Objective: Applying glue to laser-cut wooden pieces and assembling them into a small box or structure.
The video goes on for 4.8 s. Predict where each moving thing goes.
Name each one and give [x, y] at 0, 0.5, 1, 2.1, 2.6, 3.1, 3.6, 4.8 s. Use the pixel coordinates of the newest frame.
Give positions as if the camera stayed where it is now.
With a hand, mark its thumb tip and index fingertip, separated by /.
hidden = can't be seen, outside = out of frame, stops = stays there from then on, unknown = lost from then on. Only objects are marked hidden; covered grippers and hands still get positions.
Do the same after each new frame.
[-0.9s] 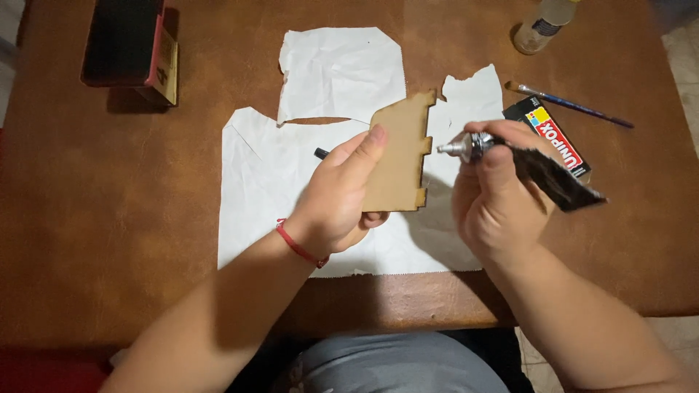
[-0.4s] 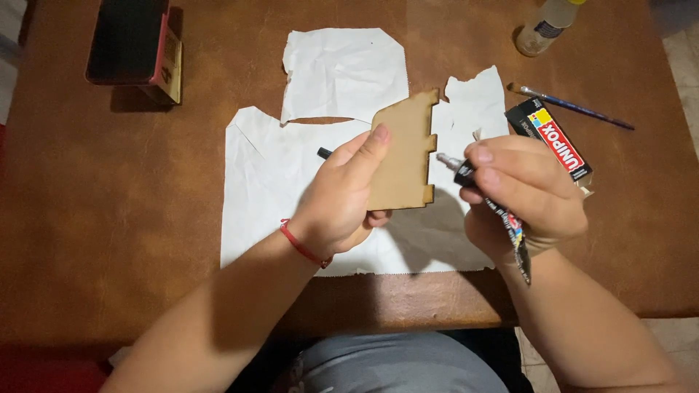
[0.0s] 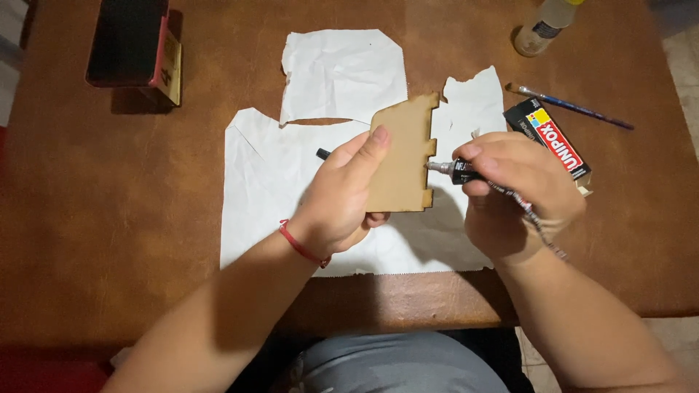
tabbed laser-cut wooden panel: [400, 156] [402, 158] [402, 157] [414, 170] [416, 174] [417, 174] [419, 178] [419, 182]
black glue tube: [506, 192] [538, 173] [543, 166] [548, 142] [545, 132] [544, 130] [547, 137] [537, 191]
left hand: [383, 130]/[410, 144] [383, 128]/[407, 150] [385, 127]/[405, 151] [396, 140]/[384, 173] [399, 144]/[421, 158] [398, 145]/[423, 153] [400, 147]/[424, 156] [403, 148]/[424, 179]
right hand: [475, 185]/[475, 165] [494, 176]/[484, 159] [507, 158]/[503, 140] [504, 141]/[497, 132] [507, 136]/[493, 129] [507, 136]/[490, 129] [505, 141]/[492, 132] [509, 187]/[513, 164]

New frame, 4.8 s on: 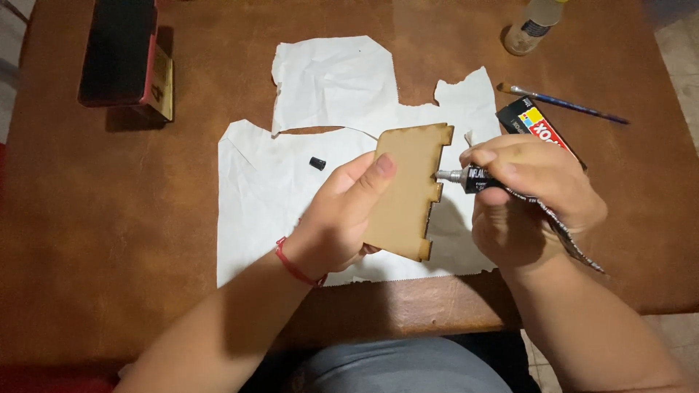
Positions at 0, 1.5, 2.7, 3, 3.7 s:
black glue tube: [521, 196] [534, 194] [518, 207] [507, 208] [520, 204]
left hand: [387, 158]/[412, 186] [391, 163]/[413, 191] [395, 169]/[423, 196] stops
right hand: [492, 194]/[496, 171] [503, 188]/[497, 168] [493, 186]/[504, 177] [484, 179]/[491, 174] [493, 187]/[500, 177]

